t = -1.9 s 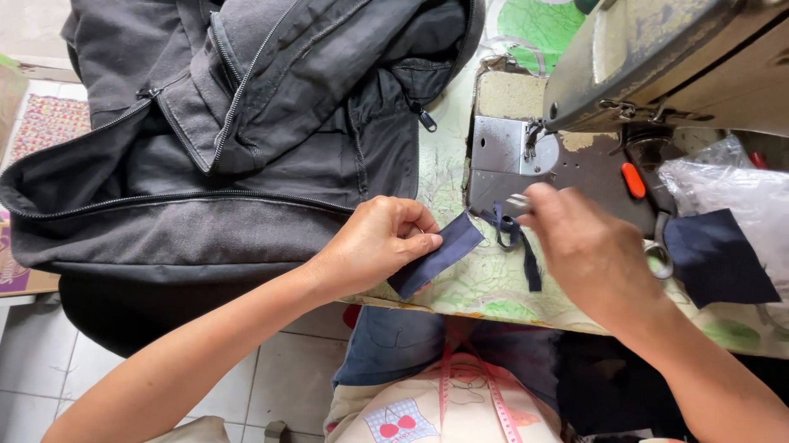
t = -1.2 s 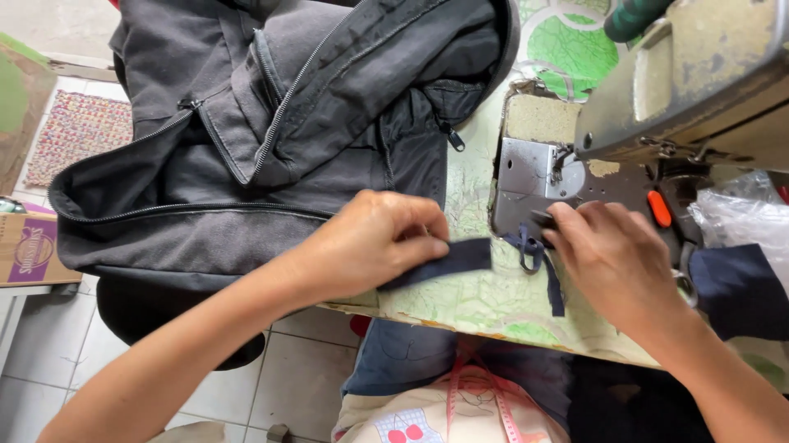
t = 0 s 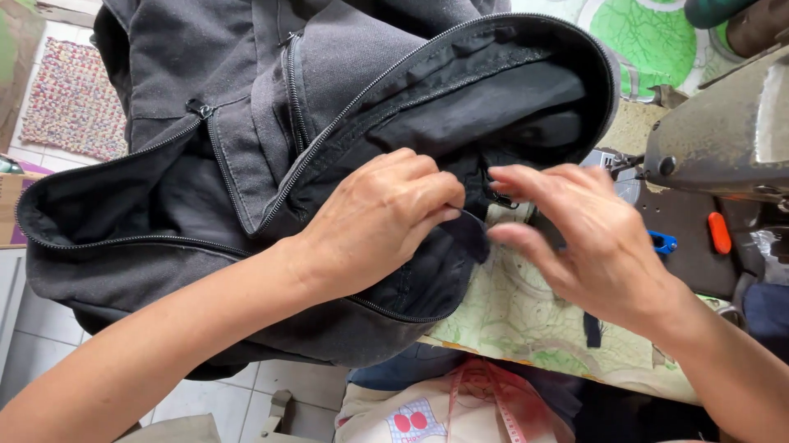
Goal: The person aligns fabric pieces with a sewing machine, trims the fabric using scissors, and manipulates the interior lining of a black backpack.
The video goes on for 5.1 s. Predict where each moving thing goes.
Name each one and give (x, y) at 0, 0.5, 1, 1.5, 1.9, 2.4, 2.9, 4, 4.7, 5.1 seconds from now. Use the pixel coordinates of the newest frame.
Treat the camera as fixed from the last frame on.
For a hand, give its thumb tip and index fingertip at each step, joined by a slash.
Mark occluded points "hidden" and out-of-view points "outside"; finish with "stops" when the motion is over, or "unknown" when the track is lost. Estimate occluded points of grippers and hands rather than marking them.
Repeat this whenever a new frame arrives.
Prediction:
navy fabric strip: (466, 236) (463, 200) (464, 180) (470, 179) (473, 184) (493, 294) (492, 277) (513, 325) (538, 335) (585, 366)
left hand: (456, 209)/(446, 210) (467, 183)/(458, 180) (425, 161)/(421, 157) (414, 161)/(424, 153) (438, 177)/(434, 167) (496, 289)/(495, 279) (493, 277)/(484, 269) (534, 325)/(545, 312) (542, 341)/(564, 310) (590, 357)/(606, 362)
right hand: (492, 236)/(497, 173) (489, 181)/(487, 174) (522, 175)/(512, 167) (522, 166)/(514, 170) (515, 175)/(511, 174) (508, 277)/(502, 272) (540, 253)/(559, 237) (539, 317)/(548, 300) (557, 346)/(566, 298) (708, 333)/(720, 313)

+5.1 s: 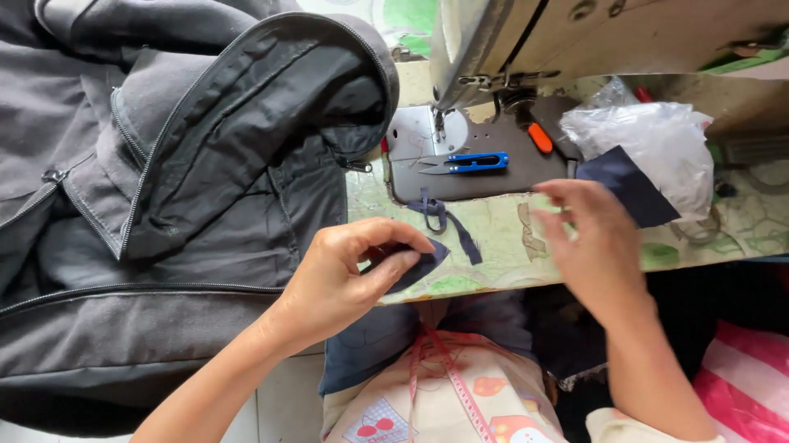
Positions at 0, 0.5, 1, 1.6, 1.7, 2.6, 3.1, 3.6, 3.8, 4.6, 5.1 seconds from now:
navy fabric strip: (413, 263) (426, 280) (438, 277) (434, 275) (436, 281) (423, 253) (432, 263) (431, 263) (431, 262) (434, 271) (429, 274)
navy fabric square: (629, 185) (617, 196) (642, 190) (685, 182) stops
large dark metal scissors: (571, 166) (571, 166) (571, 166) (577, 177) (577, 175) (555, 301) (514, 290) (510, 288) (513, 290) (505, 290) (497, 291)
left hand: (414, 255)/(427, 254) (456, 273)/(466, 263) (463, 266)/(469, 247) (445, 256)/(433, 242) (450, 258)/(441, 242) (441, 231)/(436, 226) (452, 243)/(430, 218) (451, 245)/(430, 222) (443, 233)/(431, 236) (447, 246)/(439, 252) (444, 251)/(436, 257)
right hand: (536, 215)/(537, 196) (637, 173)/(630, 163) unknown

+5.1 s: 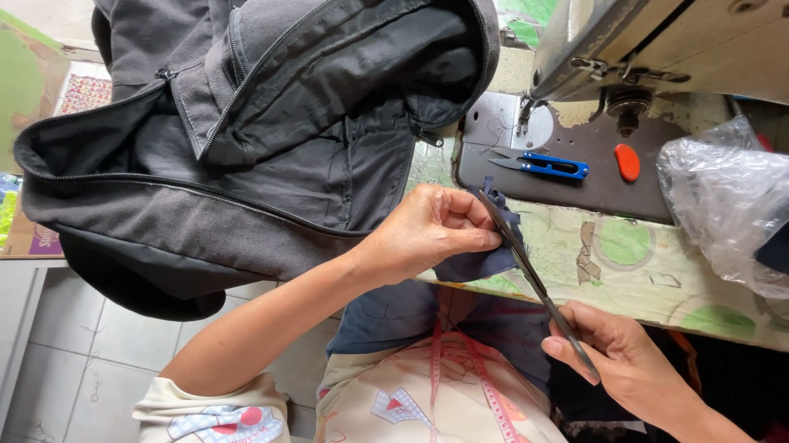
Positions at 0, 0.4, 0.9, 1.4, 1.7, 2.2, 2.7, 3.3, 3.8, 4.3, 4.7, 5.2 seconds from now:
black backpack: (256, 121) (256, 121) (261, 116) (250, 104) (244, 105) (239, 124) (238, 109) (227, 112) (231, 118) (269, 76) (292, 99) (286, 96)
navy fabric strip: (477, 258) (415, 176) (410, 103) (379, 73) (373, 73) (328, 84) hidden hidden hidden hidden (405, 1) hidden
large dark metal scissors: (544, 295) (630, 235) (677, 222) stops
left hand: (499, 240)/(490, 243) (421, 164)/(410, 161) (371, 106)/(388, 104) (368, 91)/(372, 63) (376, 77)/(370, 72) (376, 86)/(358, 98) (382, 75)/(370, 63) (398, 112)/(398, 100) (191, 138)/(200, 115) outside outside (371, 93)/(390, 90)
right hand: (545, 339)/(573, 358) (625, 283)/(631, 280) (640, 246)/(631, 220) (407, 116)/(410, 108) (376, 102)/(382, 89) (379, 130)/(384, 122) (392, 147)/(396, 135) (323, 122)/(246, 118) (410, 74)/(374, 41) (492, 87)/(484, 87) (424, 118)/(392, 77) (451, 71)/(447, 44)

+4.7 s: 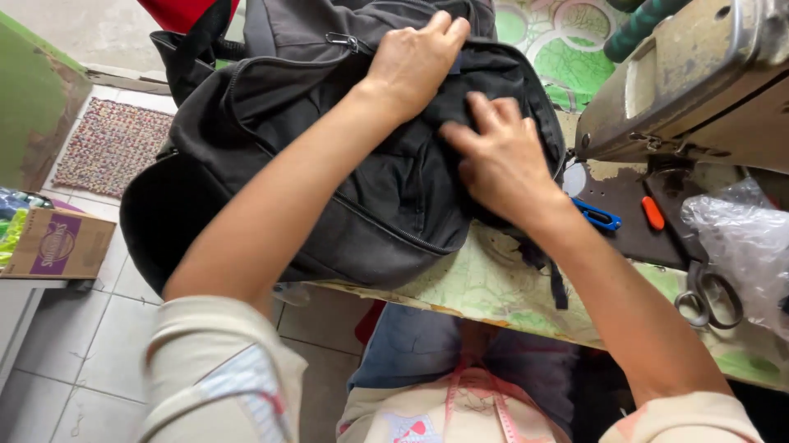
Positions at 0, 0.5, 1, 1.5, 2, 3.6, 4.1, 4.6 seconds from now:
black backpack: (351, 141) (351, 140) (351, 146) (354, 145) (351, 138) (355, 136) (371, 121) (366, 126)
left hand: (439, 47)/(453, 38) (435, 143)/(451, 141) (415, 145)/(429, 143) (409, 117)/(406, 136) (441, 120)/(428, 110) (393, 135)/(398, 140) (376, 62)/outside (403, 25)/(411, 28)
right hand: (473, 164)/(448, 128) (495, 124)/(493, 102) (506, 137)/(489, 115) (516, 133)/(517, 125) (485, 134)/(469, 121) (517, 75)/(523, 75) (521, 87)/(522, 82) (527, 95)/(532, 91)

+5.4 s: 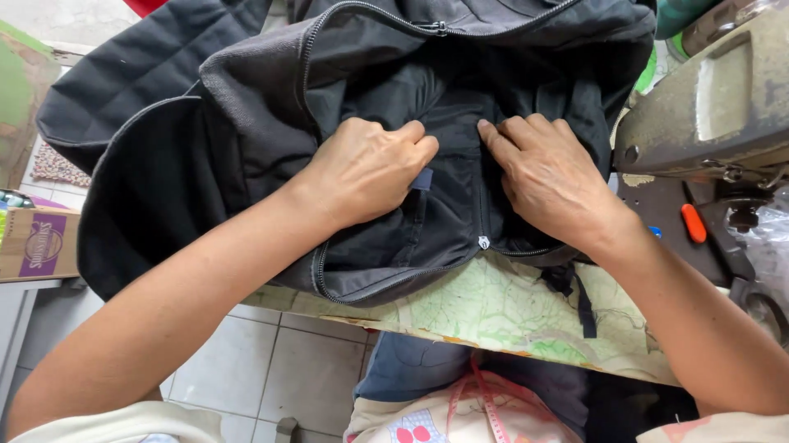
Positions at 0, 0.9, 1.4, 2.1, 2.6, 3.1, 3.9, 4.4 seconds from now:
black backpack: (357, 135) (358, 138) (357, 139) (353, 139) (354, 139) (342, 140) (346, 126) (324, 107)
navy fabric strip: (422, 180) (424, 199) (424, 192) (424, 197) (426, 194) (453, 198) hidden hidden
left hand: (394, 154)/(404, 165) (408, 162)/(457, 141) (407, 154)/(433, 149) (406, 159)/(443, 144) (402, 164)/(449, 141) (454, 189)/(441, 171) (463, 202)/(436, 203) (463, 155)/(462, 161)
right hand: (512, 164)/(482, 120) (517, 163)/(477, 156) (527, 168)/(474, 142) (518, 161)/(473, 131) (529, 184)/(479, 151) (582, 219)/(600, 189) (571, 209)/(570, 156) (490, 182)/(468, 152)

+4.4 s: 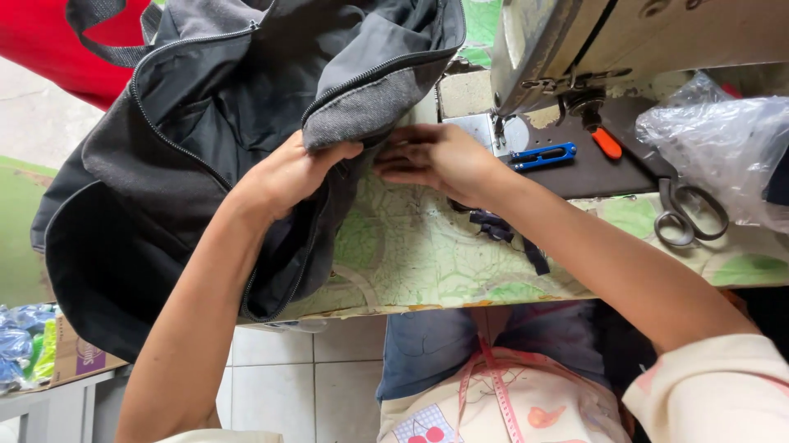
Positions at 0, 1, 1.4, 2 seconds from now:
black backpack: (240, 135) (280, 145) (273, 159) (275, 133)
blue thread snips: (538, 156) (538, 156) (538, 156) (526, 142)
left hand: (356, 138)/(365, 144) (432, 225)/(434, 233) (430, 182)/(407, 166) (456, 141)/(449, 107)
right hand: (403, 157)/(384, 139) (491, 189)/(439, 186) (490, 196)/(487, 180) (540, 176)/(529, 151)

